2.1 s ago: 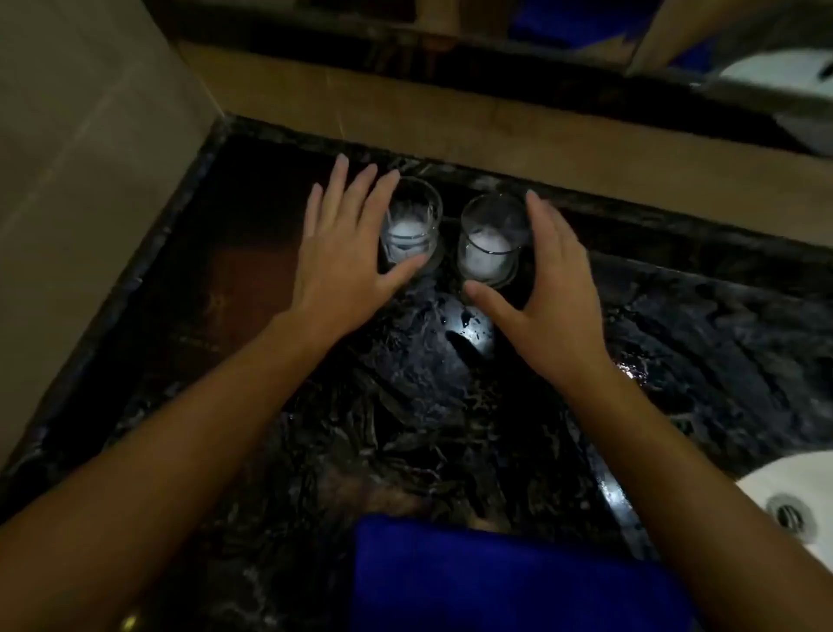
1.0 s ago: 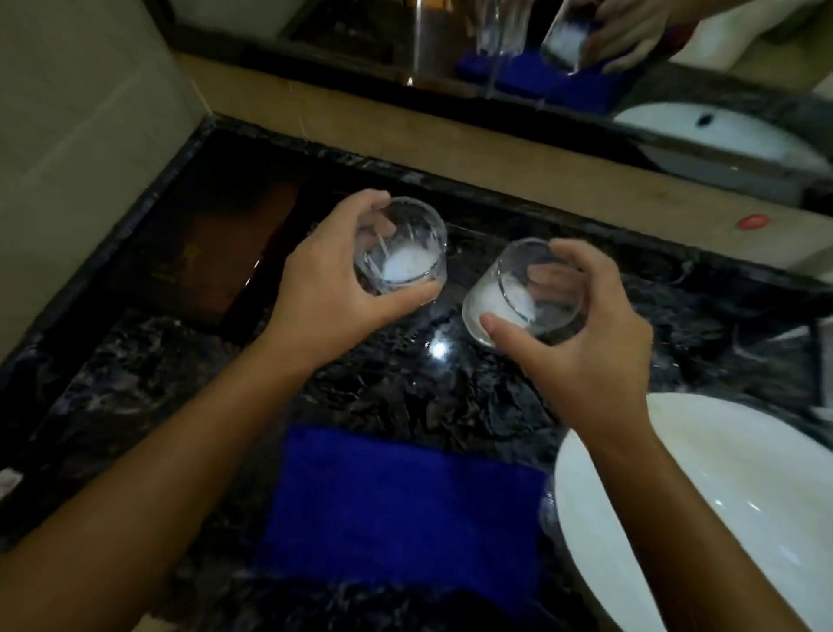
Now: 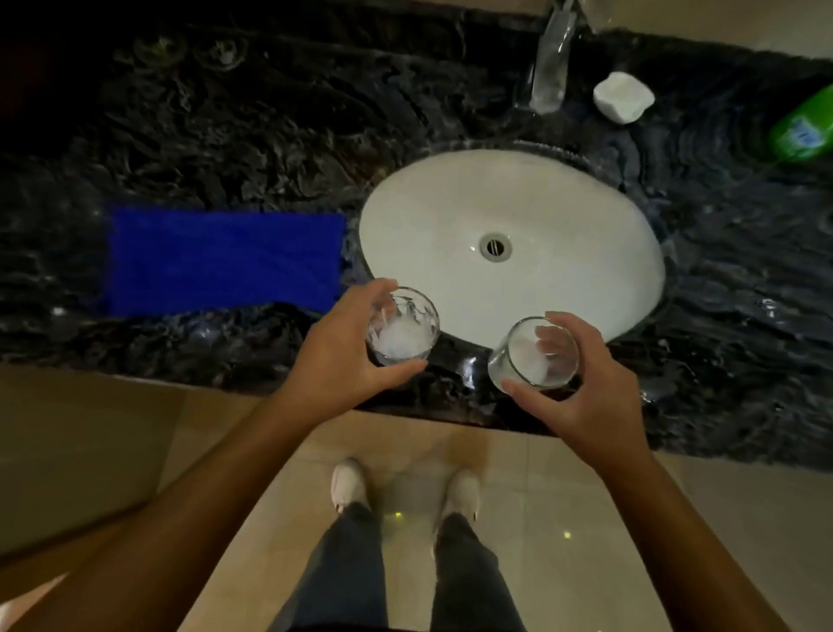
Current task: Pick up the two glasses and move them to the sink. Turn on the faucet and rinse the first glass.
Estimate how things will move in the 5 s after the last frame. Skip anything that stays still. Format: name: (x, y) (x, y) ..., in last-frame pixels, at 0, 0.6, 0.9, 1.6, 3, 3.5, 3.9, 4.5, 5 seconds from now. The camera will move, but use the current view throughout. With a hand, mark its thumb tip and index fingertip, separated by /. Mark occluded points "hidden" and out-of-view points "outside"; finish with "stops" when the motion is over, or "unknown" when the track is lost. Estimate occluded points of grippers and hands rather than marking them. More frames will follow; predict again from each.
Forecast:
smooth clear drinking glass: (534, 356) (561, 387) (558, 386) (564, 387) (503, 182) (508, 177) (506, 185) (511, 191) (513, 190)
faceted clear drinking glass: (402, 327) (423, 365) stops
left hand: (424, 363)/(395, 282) (448, 404)/(421, 323) (443, 404)/(418, 323) (599, 440)/(537, 347) (518, 204)/(497, 166) (526, 197)/(505, 165) (510, 215)/(497, 186) (522, 215)/(514, 181) (527, 204)/(512, 180)
right hand: (504, 382)/(547, 316) (535, 421)/(568, 350) (534, 417)/(566, 350) (633, 395)/(647, 353) (583, 57)/(572, 47) (557, 165)/(544, 156) (500, 180)/(501, 191) (501, 187)/(501, 203) (502, 172)/(503, 173)

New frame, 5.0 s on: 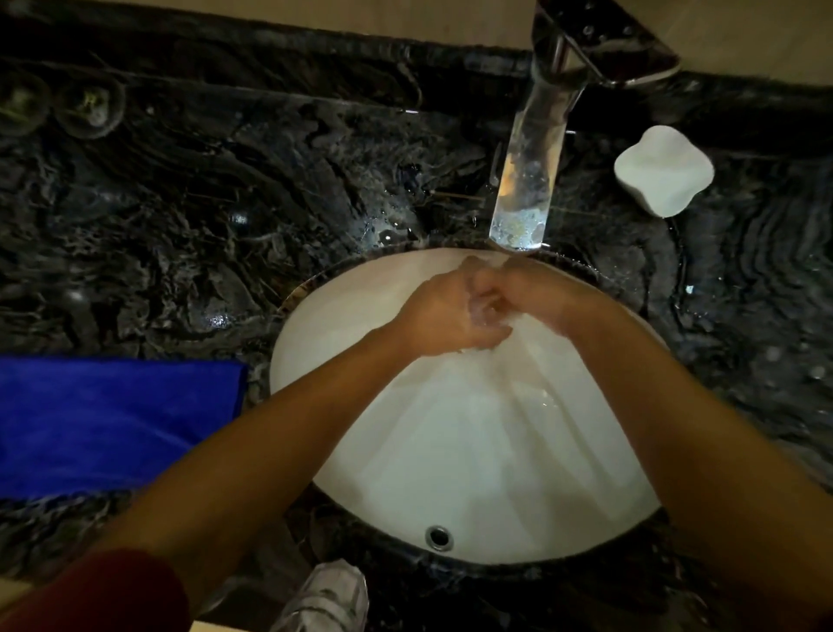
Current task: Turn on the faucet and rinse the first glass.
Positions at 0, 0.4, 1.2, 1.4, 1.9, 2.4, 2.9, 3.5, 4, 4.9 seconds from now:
smooth clear drinking glass: (484, 308) (475, 297) (474, 317) (475, 299) (458, 314) (463, 292) (478, 315) (476, 306) (486, 300) (486, 299)
left hand: (504, 327)/(491, 279) (485, 246)/(505, 270) (474, 270)/(468, 294) (486, 277)/(463, 269) (461, 291)/(466, 310) (443, 272)/(458, 276) (491, 284)/(499, 285) (484, 280)/(467, 262) (478, 263)/(479, 266) (461, 265)/(467, 281)
right hand: (469, 287)/(467, 295) (495, 262)/(482, 256) (474, 292)/(493, 287) (503, 269)/(481, 300) (451, 306)/(453, 266) (457, 296)/(478, 263) (498, 277)/(491, 266) (503, 278)/(469, 295) (488, 273)/(470, 285) (476, 288)/(465, 293)

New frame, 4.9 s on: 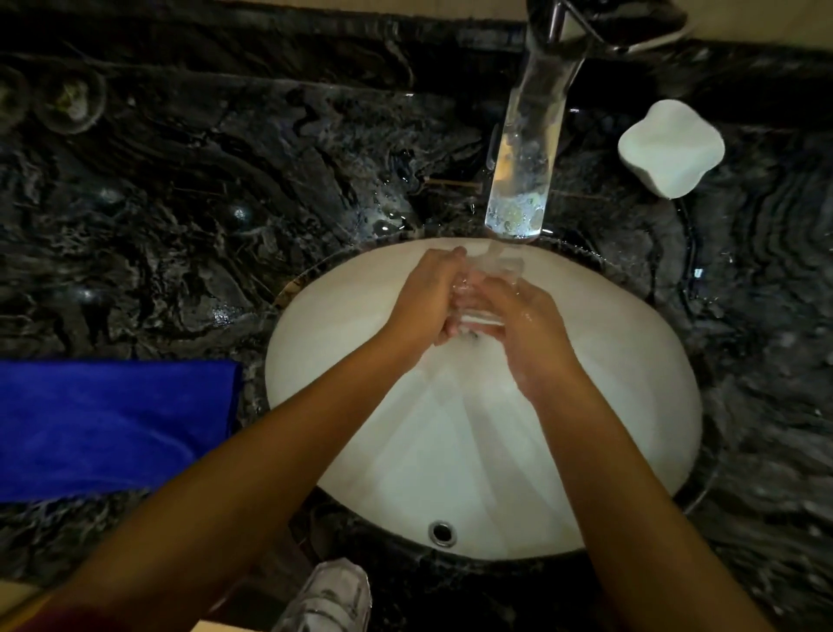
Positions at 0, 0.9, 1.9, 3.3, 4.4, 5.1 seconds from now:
smooth clear drinking glass: (485, 289) (469, 287) (472, 288) (479, 286) (494, 299) (462, 303)
left hand: (459, 255)/(466, 270) (487, 294)/(472, 254) (473, 241)/(500, 267) (468, 270)/(458, 249) (459, 285)/(470, 287) (432, 265)/(456, 285)
right hand: (475, 278)/(463, 284) (481, 242)/(457, 259) (454, 303)/(471, 258) (510, 257)/(495, 276) (474, 330)/(515, 265) (460, 355)/(508, 277)

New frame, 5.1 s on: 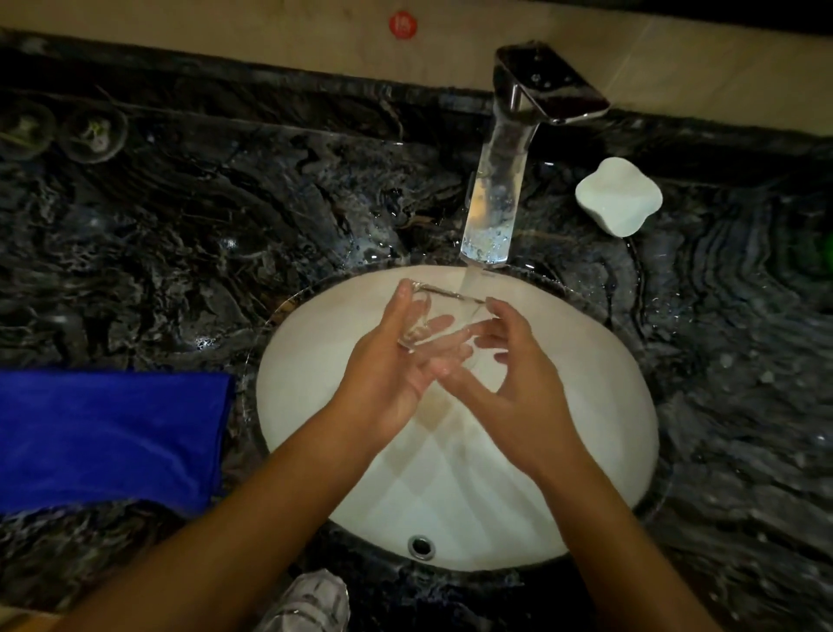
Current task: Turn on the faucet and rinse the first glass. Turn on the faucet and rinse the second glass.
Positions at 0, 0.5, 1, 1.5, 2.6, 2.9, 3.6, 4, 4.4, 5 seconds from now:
smooth clear drinking glass: (441, 321) (438, 353) (431, 355) (395, 341) (105, 406) (93, 536) outside (145, 620) (141, 611) (141, 611)
chrome faucet lever: (552, 82) (552, 82) (544, 83) (543, 111) (554, 119) stops
left hand: (416, 286)/(437, 307) (462, 329)/(465, 310) (466, 369)/(441, 319) (419, 346)/(398, 308) (128, 436)/(72, 370) (113, 586)/(72, 495) outside/(114, 604) outside/(113, 596) outside outside/(277, 603)
right hand: (438, 364)/(482, 299) (463, 320)/(456, 291) (518, 218)/(593, 108) (515, 260)/(580, 164) (395, 560)/(415, 476) (443, 622)/(461, 556) outside/(504, 575) outside/(504, 575) outside/(503, 575) outside/(501, 578)

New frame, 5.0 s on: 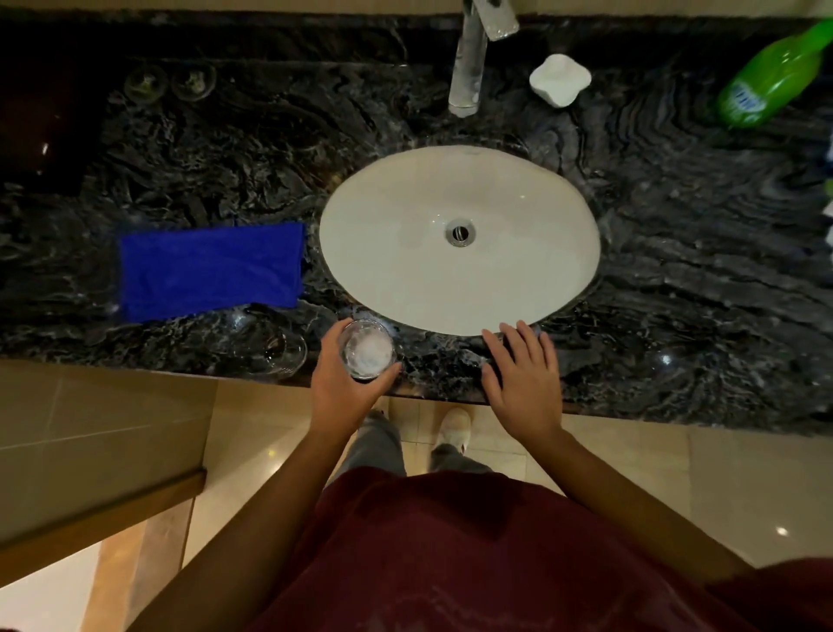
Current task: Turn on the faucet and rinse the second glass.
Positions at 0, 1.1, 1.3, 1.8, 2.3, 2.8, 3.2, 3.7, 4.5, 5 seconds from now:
faceted clear drinking glass: (367, 349) (448, 190) (455, 193) (455, 195) (457, 188) (459, 197) (456, 183) (450, 187) (453, 181) (460, 197)
chrome faucet lever: (496, 16) (490, 11) outside stops
left hand: (400, 366)/(352, 321) (473, 194)/(440, 160) (478, 197)/(443, 164) (477, 193)/(449, 168) (474, 192)/(452, 159) (471, 145)/(488, 166) (458, 138)/(462, 167) (454, 141)/(453, 159) (447, 143)/(450, 150) (473, 147)/(466, 160)
right hand: (490, 362)/(494, 332) (487, 37)/(494, 7) outside (461, 190)/(456, 187) (446, 171)/(447, 189) (464, 149)/(457, 158) (453, 161)/(469, 145) (461, 152)/(454, 165) (457, 143)/(459, 152) (467, 162)/(451, 171)

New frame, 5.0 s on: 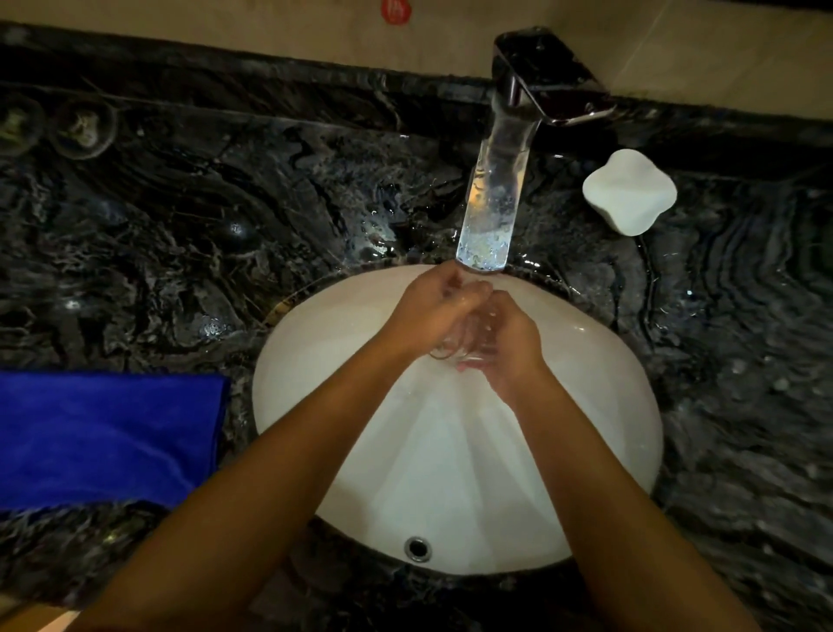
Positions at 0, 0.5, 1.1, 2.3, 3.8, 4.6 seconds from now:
faceted clear drinking glass: (463, 331) (460, 333) (447, 318) (465, 322) (462, 315) (461, 309)
left hand: (489, 284)/(476, 288) (466, 323)/(467, 305) (445, 328)/(449, 323) (470, 316)/(470, 313) (457, 302)/(462, 283) (449, 314)/(458, 312)
right hand: (478, 293)/(454, 307) (457, 288)/(436, 312) (458, 286)/(448, 296) (489, 295)/(483, 279) (474, 278)/(449, 305) (492, 290)/(480, 285)

